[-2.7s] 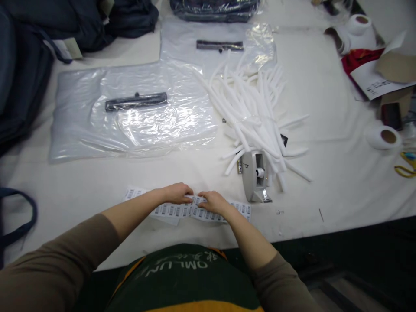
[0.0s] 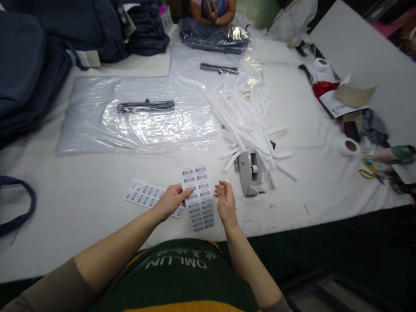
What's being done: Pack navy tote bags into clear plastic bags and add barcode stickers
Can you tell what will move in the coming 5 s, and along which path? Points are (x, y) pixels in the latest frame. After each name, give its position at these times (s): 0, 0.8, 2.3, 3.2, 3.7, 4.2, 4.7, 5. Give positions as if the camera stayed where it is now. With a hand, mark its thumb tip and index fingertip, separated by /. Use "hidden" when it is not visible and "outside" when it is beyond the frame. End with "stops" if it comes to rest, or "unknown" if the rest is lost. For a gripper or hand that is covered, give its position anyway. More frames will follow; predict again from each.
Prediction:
short barcode sticker sheet: (198, 198) (199, 198) (190, 184) (165, 130) (199, 46) (201, 66) stops
long folded barcode sticker strip: (151, 197) (151, 197) (151, 197) (151, 197) (151, 197) (151, 197) (154, 196) (163, 192)
left hand: (195, 189)/(194, 193) (184, 195)/(192, 182) (176, 165)/(181, 168) (160, 110)/(164, 114) unknown
right hand: (221, 188)/(219, 186) (202, 211)/(204, 211) (200, 194)/(194, 190) (191, 113)/(192, 120) (201, 57)/(205, 58) (186, 147)/(187, 148) (174, 206)/(177, 193) (170, 203)/(174, 201)

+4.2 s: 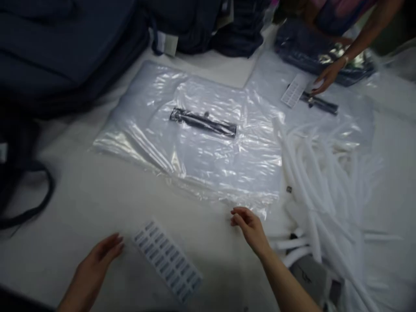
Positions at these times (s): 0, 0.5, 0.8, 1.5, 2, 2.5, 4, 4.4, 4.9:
long folded barcode sticker strip: (167, 259) (165, 254) (178, 258) (203, 300) outside outside outside outside outside
white paper slip with handwriting: hidden hidden (196, 261) (201, 258) outside hidden outside outside (188, 275)
left hand: (120, 245)/(117, 238) (156, 267)/(159, 267) (173, 266)/(172, 265) outside/(203, 300) outside unknown
right hand: (234, 216)/(233, 212) (183, 291)/(193, 263) (181, 298)/(186, 289) outside/(202, 308) outside outside outside outside/(246, 303) outside

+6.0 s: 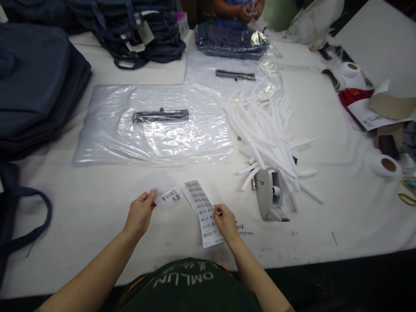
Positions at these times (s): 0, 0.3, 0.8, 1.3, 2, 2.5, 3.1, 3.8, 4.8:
long folded barcode sticker strip: (204, 213) (204, 216) (198, 211) (217, 256) (216, 241) (212, 237) (210, 246) (211, 232) (209, 227)
white paper slip with handwriting: (161, 190) (160, 191) (149, 190) (206, 234) (222, 277) (193, 214) (181, 213) (198, 218) (195, 210)
left hand: (158, 190)/(157, 193) (156, 190)/(156, 192) (146, 192)/(148, 195) (194, 240)/(202, 233) (200, 306)/outside (183, 203)/(186, 204) (179, 205)/(181, 205) (204, 235)/(208, 227) (208, 229)/(208, 221)
right hand: (216, 212)/(214, 212) (212, 210)/(212, 202) (211, 218)/(205, 212) (220, 246)/(216, 250) (226, 246)/(228, 240) (216, 249)/(214, 251) (213, 259)/(211, 263) (214, 235)/(216, 224) (212, 232)/(213, 226)

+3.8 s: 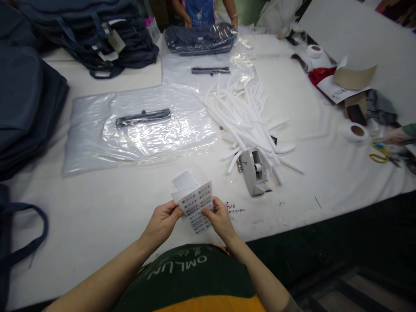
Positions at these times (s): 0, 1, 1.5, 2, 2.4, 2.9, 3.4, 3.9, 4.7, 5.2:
long folded barcode sticker strip: (196, 206) (195, 203) (198, 216) (197, 201) (204, 206) (203, 206) (202, 205) (203, 203) (204, 204) (204, 198)
white paper slip with handwriting: (182, 194) (180, 189) (196, 203) (206, 221) (220, 239) (222, 235) (226, 241) (223, 224) (228, 221) (225, 210)
left hand: (186, 205)/(193, 202) (191, 201)/(194, 199) (189, 212)/(196, 209) (194, 217)/(202, 224) (214, 219)/(216, 219) (213, 218)/(214, 217) (213, 221)/(214, 220) (219, 222)/(221, 223) (231, 227)/(231, 228) (228, 218)/(229, 220)
right hand: (201, 209)/(203, 201) (199, 207)/(200, 203) (222, 209)/(209, 214) (213, 224)/(213, 221) (224, 238)/(225, 239) (227, 233)/(228, 236) (231, 237)/(234, 242) (227, 223)/(234, 228) (231, 217)/(235, 220) (233, 208)/(233, 211)

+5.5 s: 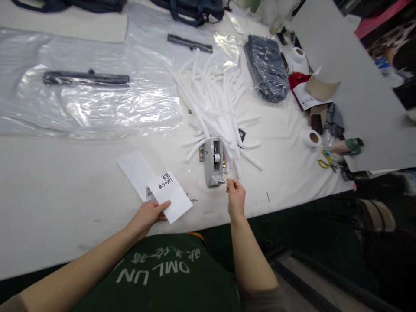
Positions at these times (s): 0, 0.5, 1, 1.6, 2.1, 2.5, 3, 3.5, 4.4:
long folded barcode sticker strip: (144, 180) (144, 179) (145, 180) (144, 181) (145, 180) (145, 181) (147, 185) (154, 191) (154, 199)
white paper slip with handwriting: (170, 196) (171, 193) (172, 193) (172, 191) (169, 190) (172, 192) (180, 198) (193, 219) (177, 226)
piece of clear tape: (224, 179) (221, 175) (221, 188) (185, 204) (179, 204) hidden hidden hidden hidden
left hand: (171, 203)/(172, 206) (171, 200)/(173, 202) (172, 199)/(174, 202) (176, 200)/(176, 205) (176, 203)/(176, 210) (172, 198)/(176, 200) (176, 207)/(184, 207) (183, 212)/(181, 204) (174, 228)/(173, 218)
right hand: (227, 179)/(224, 182) (220, 175)/(220, 180) (219, 188)/(220, 191) (184, 201)/(186, 206) (179, 200)/(183, 206) (179, 203)/(185, 200) (186, 207)/(188, 202) (201, 230)/(201, 224) (177, 216)/(181, 217)

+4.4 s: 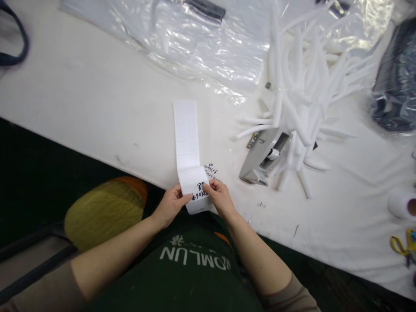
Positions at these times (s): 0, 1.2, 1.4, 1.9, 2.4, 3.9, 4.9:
white paper slip with handwriting: (197, 193) (185, 196) (185, 196) (186, 197) (183, 197) (177, 199) (178, 197)
piece of clear tape: hidden (266, 183) (264, 176) (260, 183) (196, 179) hidden hidden
left hand: (195, 194)/(195, 184) (180, 190)/(178, 188) (180, 191)/(179, 189) (181, 189)/(179, 188) (179, 185)/(185, 184) (171, 188)/(177, 178) (168, 186)/(176, 177)
right hand: (202, 184)/(204, 187) (274, 185)/(267, 185) (267, 176)/(262, 176) (257, 184)/(255, 189) (198, 186)/(202, 189) (184, 156)/(195, 143) (186, 180)/(203, 158)

